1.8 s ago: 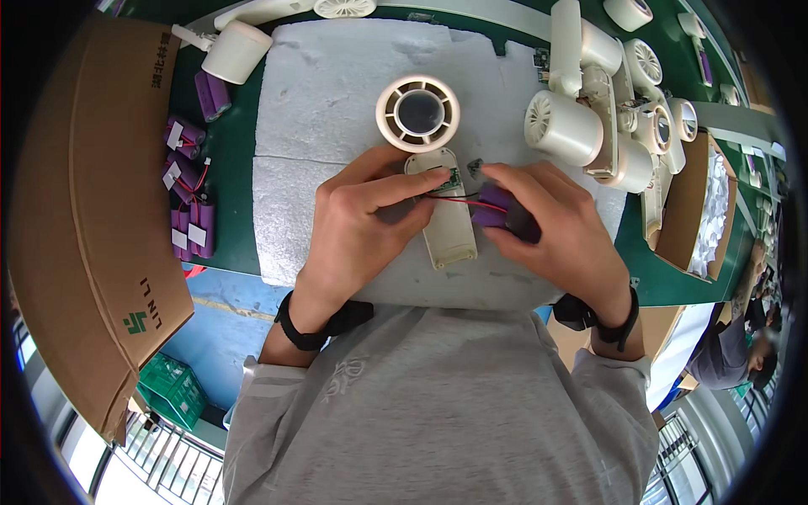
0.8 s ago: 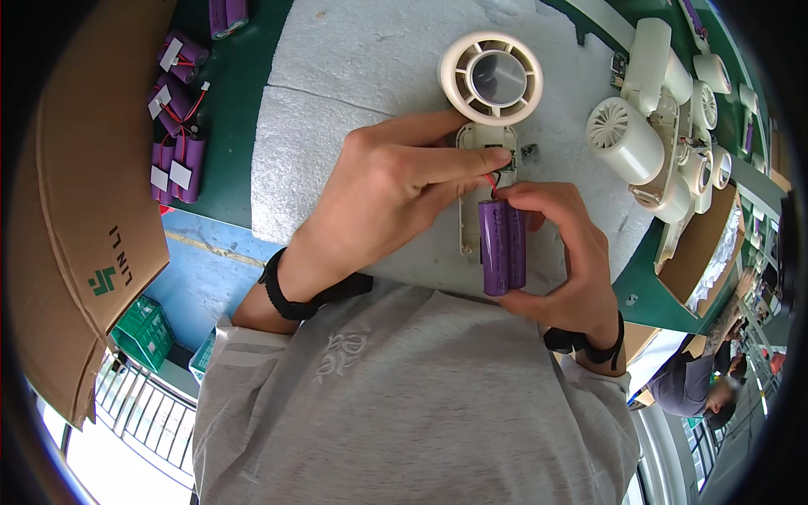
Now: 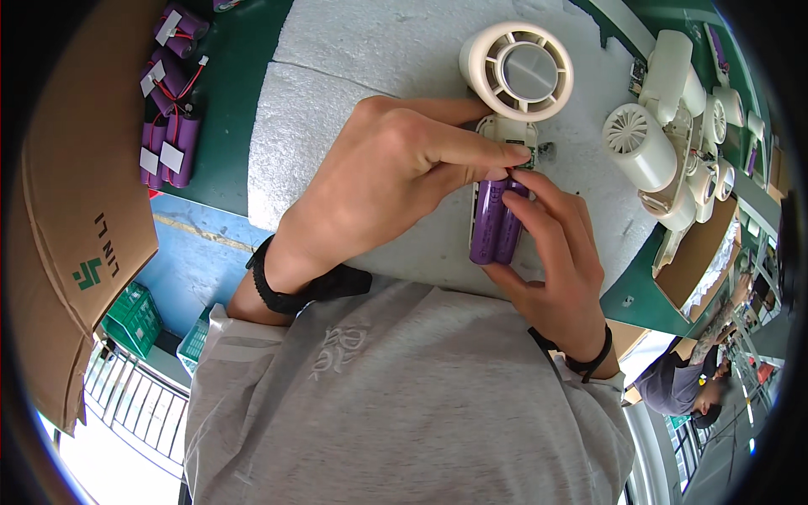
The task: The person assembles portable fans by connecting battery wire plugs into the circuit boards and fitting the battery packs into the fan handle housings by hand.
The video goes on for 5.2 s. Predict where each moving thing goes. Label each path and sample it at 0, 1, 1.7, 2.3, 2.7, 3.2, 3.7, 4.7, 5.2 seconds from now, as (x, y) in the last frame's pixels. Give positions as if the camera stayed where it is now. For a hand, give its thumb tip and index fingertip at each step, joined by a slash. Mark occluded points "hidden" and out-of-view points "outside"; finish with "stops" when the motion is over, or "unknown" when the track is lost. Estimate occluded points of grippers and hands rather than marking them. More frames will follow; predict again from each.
white portable fan housing: (510, 126) (516, 128) (517, 123) (566, 75) hidden hidden hidden hidden hidden
purple battery pack: (497, 221) (507, 207) (508, 199) (534, 169) hidden hidden hidden hidden hidden
white portable fan housing: outside outside outside outside outside outside (521, 121) stops
purple battery pack: (179, 29) (179, 29) (179, 29) (179, 29) (179, 29) (171, 30) (353, 68) (551, 211) (531, 220)
left hand: (491, 171)/(513, 149) (482, 202)/(515, 144) (479, 198)/(515, 137) (491, 187)/(523, 107) (388, 97)/outside (213, 30)/(201, 15) (226, 126)/(258, 33) (463, 187)/(491, 153) (455, 176)/(489, 159)
right hand: (492, 256)/(505, 195) (499, 228)/(517, 151) (500, 224)/(514, 144) (509, 195)/(540, 129) (581, 80)/(590, 5) outside (530, 196)/(539, 161) (501, 177)/(523, 179) (498, 175)/(517, 183)

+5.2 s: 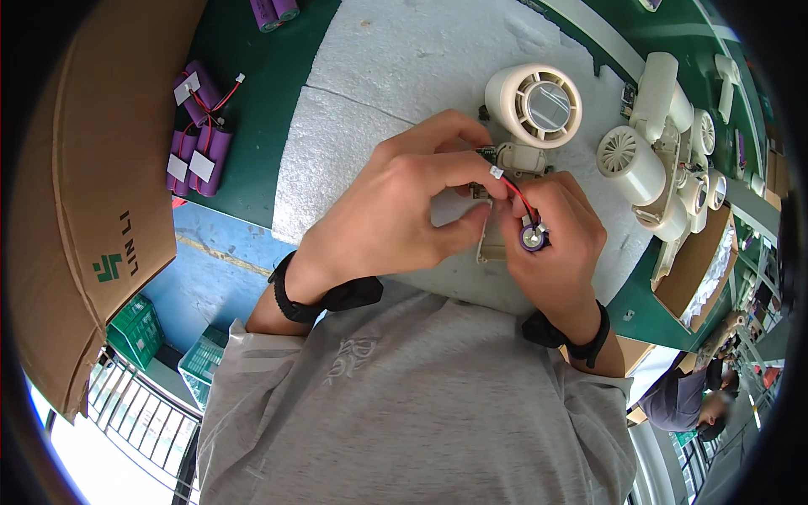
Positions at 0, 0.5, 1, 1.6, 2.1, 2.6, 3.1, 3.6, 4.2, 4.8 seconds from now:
purple battery pack: (534, 235) (562, 234) (565, 230) (561, 228) (558, 231) (557, 214) (549, 211) (549, 210) (569, 208) (573, 223)
left hand: (466, 197)/(496, 181) (482, 205)/(504, 186) (498, 202)/(499, 180) (480, 204)/(506, 156) (476, 198)/(509, 161) (475, 189)/(518, 150) (476, 185)/(516, 150) (474, 181)/(503, 153) (490, 195)/(516, 159) (501, 205)/(528, 157)
right hand: (503, 197)/(521, 202) (514, 200)/(530, 193) (511, 202)/(517, 186) (512, 204)/(514, 187) (512, 201)/(519, 191) (523, 187)/(537, 153) (517, 188)/(535, 141) (511, 183)/(524, 139) (524, 177)/(537, 150) (535, 191)/(543, 172)

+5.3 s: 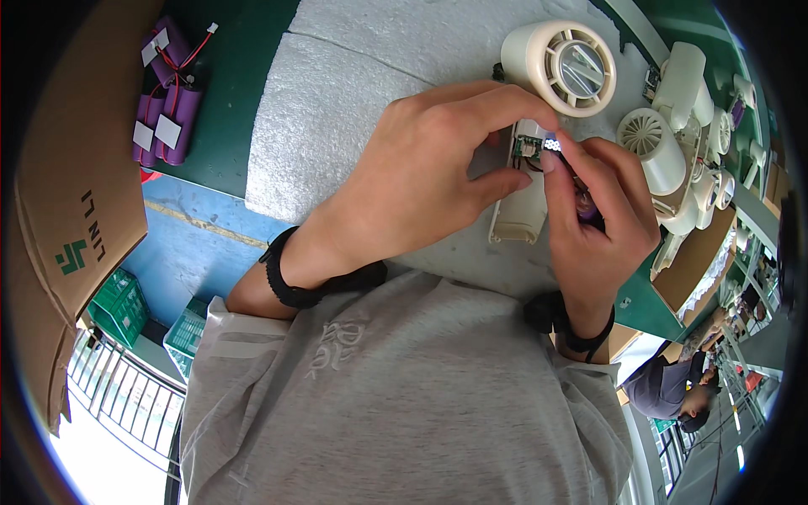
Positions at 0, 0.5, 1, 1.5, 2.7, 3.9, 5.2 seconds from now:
purple battery pack: (586, 205) (591, 199) (586, 209) (579, 201) (574, 200) (569, 200) (560, 271)
left hand: (511, 176)/(548, 124) (505, 152)/(552, 141) (494, 166)/(539, 149) (478, 155)/(520, 134) (469, 158)/(509, 133) (504, 173)/(545, 163) (476, 162)/(524, 135)
right hand: (549, 158)/(558, 135) (544, 176)/(574, 108) (566, 214)/(579, 180) (547, 217)/(558, 210) (555, 206)/(565, 201) unknown

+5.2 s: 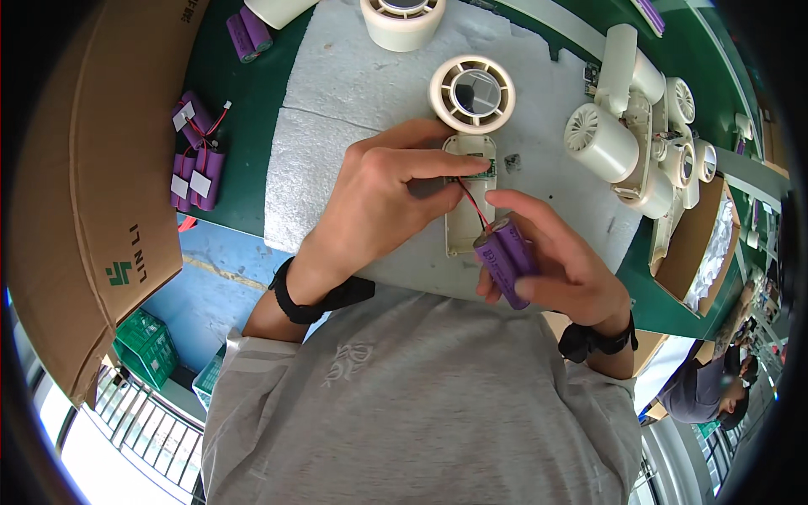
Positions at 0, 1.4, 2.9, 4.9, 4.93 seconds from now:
white portable fan housing: (471, 145) (476, 143) outside hidden hidden
purple battery pack: (509, 263) (461, 217) outside hidden hidden
purple battery pack: (191, 119) (191, 119) (191, 119) (528, 240) (529, 240)
left hand: (442, 189)/(474, 158) (460, 186)/(473, 164) (316, 124)/(291, 78) (461, 210)/(469, 172) (461, 211)/(469, 173)
right hand: (512, 304)/(484, 203) (482, 259)/(480, 206) (491, 125)/(500, 39) (490, 199)/(509, 201) (490, 200)/(508, 201)

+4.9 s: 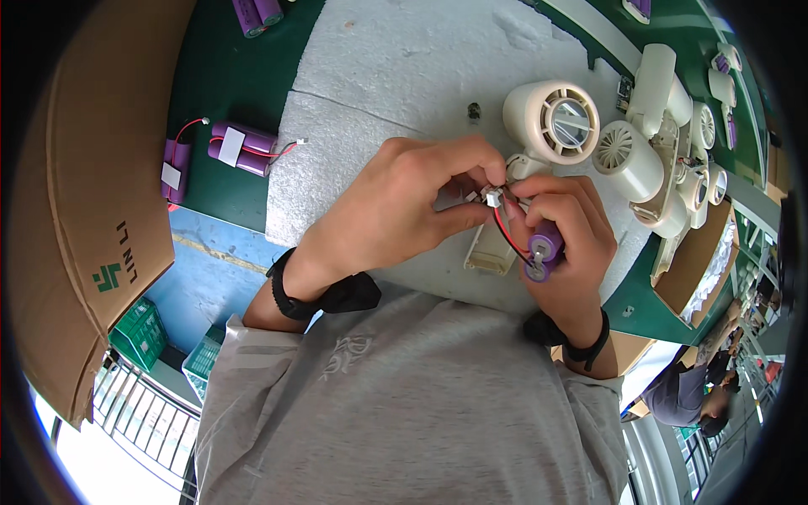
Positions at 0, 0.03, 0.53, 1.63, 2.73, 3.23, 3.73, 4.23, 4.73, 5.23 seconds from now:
purple battery pack: (544, 250) (544, 250) (520, 245) (576, 256) (566, 247) (563, 246) (564, 242) (553, 221) (553, 222) (568, 229)
left hand: (482, 215)/(494, 178) (481, 216)/(495, 179) (455, 199)/(501, 175) (496, 228)/(498, 202) (485, 213)/(515, 184) (487, 210)/(513, 173) (481, 214)/(517, 172) (479, 195)/(516, 170) (482, 196)/(511, 180) (491, 208)/(528, 170)
right hand: (512, 207)/(534, 214) (511, 207)/(533, 213) (501, 211)/(513, 214) (518, 238)/(525, 219) (516, 217)/(523, 198) (512, 213)/(522, 198) (514, 218)/(528, 194) (519, 202)/(543, 166) (519, 203)/(534, 164) (532, 203)/(547, 181)

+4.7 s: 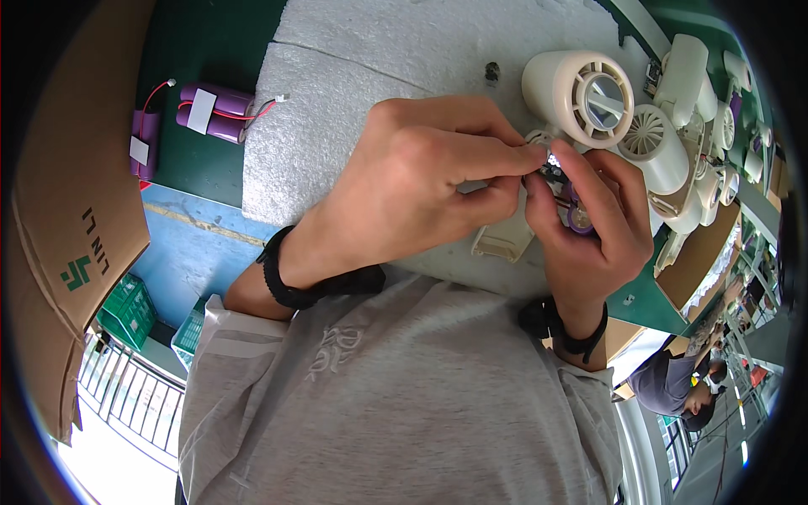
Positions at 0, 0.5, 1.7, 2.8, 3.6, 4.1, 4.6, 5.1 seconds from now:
white portable fan housing: (555, 136) (558, 141) (551, 140) (533, 144) (521, 128) (508, 130) (533, 133) (540, 137)
purple battery pack: (578, 210) (593, 218) (591, 217) (557, 200) (558, 190) (556, 199) (561, 199) (544, 283)
left hand: (495, 170)/(532, 156) (504, 185)/(553, 147) (517, 172)/(559, 150) (489, 174)/(537, 167) (476, 167)/(522, 157) (467, 161)/(510, 142) (489, 169)/(536, 149) (502, 185)/(542, 160)
right hand: (534, 182)/(560, 141) (550, 183)/(571, 161) (548, 177)/(569, 154) (563, 218)/(570, 212) (562, 209)/(574, 204) (638, 248)/(646, 234) (546, 216)/(574, 162) (539, 356)/(529, 225)

